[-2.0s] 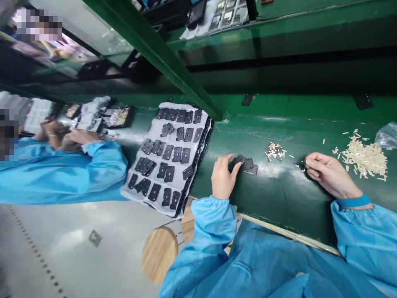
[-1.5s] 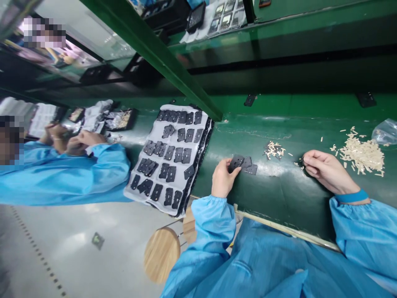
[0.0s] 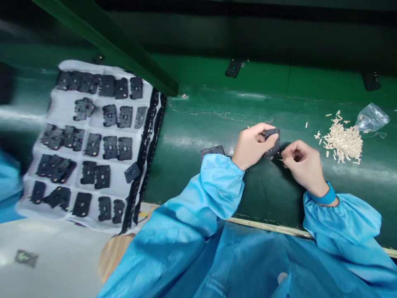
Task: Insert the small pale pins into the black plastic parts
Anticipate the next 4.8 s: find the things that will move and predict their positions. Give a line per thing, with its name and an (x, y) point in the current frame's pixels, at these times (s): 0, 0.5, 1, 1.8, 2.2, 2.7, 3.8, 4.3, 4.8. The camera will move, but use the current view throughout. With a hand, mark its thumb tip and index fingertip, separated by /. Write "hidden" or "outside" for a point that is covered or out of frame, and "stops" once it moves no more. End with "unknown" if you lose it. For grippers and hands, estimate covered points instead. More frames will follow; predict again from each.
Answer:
left hand: (276, 137)/(276, 134) (276, 137)/(277, 134) (278, 137)/(277, 133) (280, 137)/(278, 131) (282, 135)/(276, 132) (289, 143)/(277, 134) (284, 138)/(272, 133) stops
right hand: (282, 155)/(285, 157) (280, 155)/(283, 158) (280, 153)/(284, 157) (283, 152)/(287, 158) (283, 151)/(288, 156) (295, 145)/(293, 153) (295, 148)/(296, 151) (293, 151)/(294, 151) (279, 159)/(290, 134)

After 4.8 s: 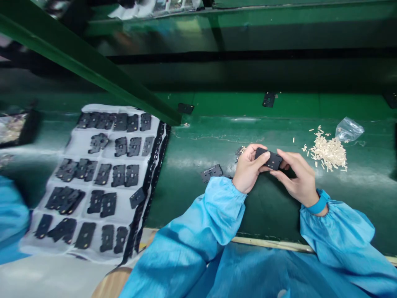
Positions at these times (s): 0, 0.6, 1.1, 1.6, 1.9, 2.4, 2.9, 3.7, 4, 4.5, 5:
flat black plastic part: (269, 159) (269, 159) (267, 158) (268, 161) (268, 159) (271, 165) (278, 97) stops
left hand: (273, 154)/(263, 151) (271, 154)/(261, 153) (271, 154)/(263, 152) (272, 158)/(267, 154) (271, 156)/(264, 153) (259, 142)/(256, 135) (258, 157)/(258, 155) (261, 161)/(254, 160) (257, 159)/(258, 161) (266, 161)/(268, 156) (264, 158)/(265, 157)
right hand: (272, 173)/(277, 150) (274, 171)/(280, 156) (271, 170)/(271, 152) (281, 158)/(280, 163) (281, 159)/(278, 160) (276, 162)/(281, 165) (279, 153)/(278, 151) (273, 159)/(272, 159) (273, 160)/(271, 159) (271, 162)/(270, 159) (270, 170)/(272, 165)

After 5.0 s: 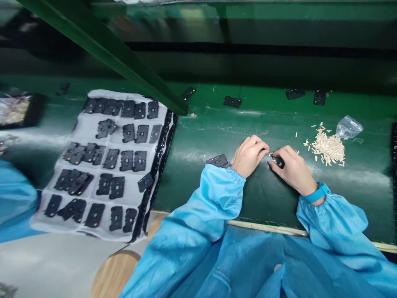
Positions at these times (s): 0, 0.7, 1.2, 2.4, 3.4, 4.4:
left hand: (267, 151)/(267, 151) (264, 166)/(263, 158) (266, 161)/(264, 161) (274, 153)/(275, 152) (274, 156)/(276, 157) (277, 156)/(274, 158)
right hand: (272, 162)/(274, 158) (276, 159)/(276, 159) (272, 160)/(272, 161) (280, 157)/(282, 160) stops

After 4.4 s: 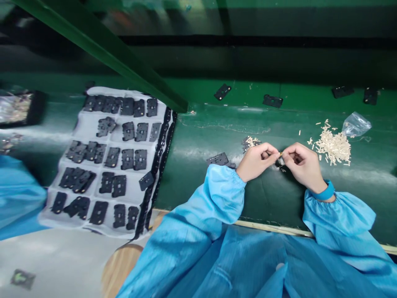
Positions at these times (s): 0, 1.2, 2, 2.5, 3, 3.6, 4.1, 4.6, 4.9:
flat black plastic part: (218, 160) (218, 160) (218, 160) (216, 161) (228, 157) (269, 147) stops
left hand: (279, 155)/(276, 157) (276, 161)/(274, 154) (277, 160)/(275, 155) (215, 164)/(214, 154) (230, 159)/(228, 157) (271, 149)/(263, 147) stops
right hand: (284, 155)/(284, 159) (283, 155)/(286, 151) (283, 160)/(285, 165) (280, 154)/(282, 157) (279, 159)/(281, 160) (281, 160)/(282, 160) (278, 161)/(279, 163) stops

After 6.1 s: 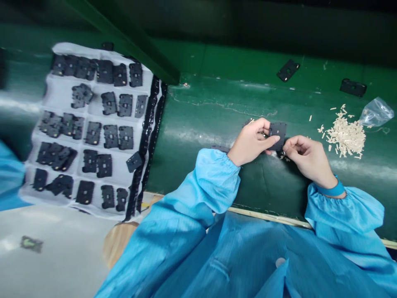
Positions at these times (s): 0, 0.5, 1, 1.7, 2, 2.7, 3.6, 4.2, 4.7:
left hand: (279, 140)/(271, 134) (284, 140)/(272, 133) (288, 139)/(272, 134) (290, 140)/(275, 135) (291, 139)/(277, 135) (283, 136)/(267, 127) (288, 137)/(269, 132) stops
right hand: (283, 149)/(284, 151) (284, 147)/(286, 151) (284, 148)/(287, 153) (289, 151)/(291, 156) (291, 143)/(292, 151) (284, 143)/(289, 153) (300, 137)/(303, 130) (301, 140)/(298, 143) (299, 143)/(298, 145)

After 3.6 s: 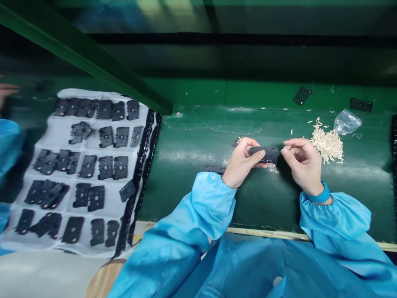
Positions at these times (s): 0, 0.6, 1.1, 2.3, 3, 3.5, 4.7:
flat black plastic part: (264, 156) (264, 157) (264, 157) (266, 155) (265, 157) (284, 131) (303, 97)
left hand: (270, 152)/(256, 148) (271, 154)/(257, 149) (271, 153)/(257, 148) (268, 152)/(257, 149) (269, 154)/(258, 150) (247, 135)/(245, 132) (241, 131)/(243, 131)
right hand: (282, 150)/(284, 144) (283, 152)/(282, 155) (282, 155)/(282, 158) (272, 164)/(277, 147) (267, 167)/(265, 149) (283, 148)/(282, 150) (261, 158)/(262, 158)

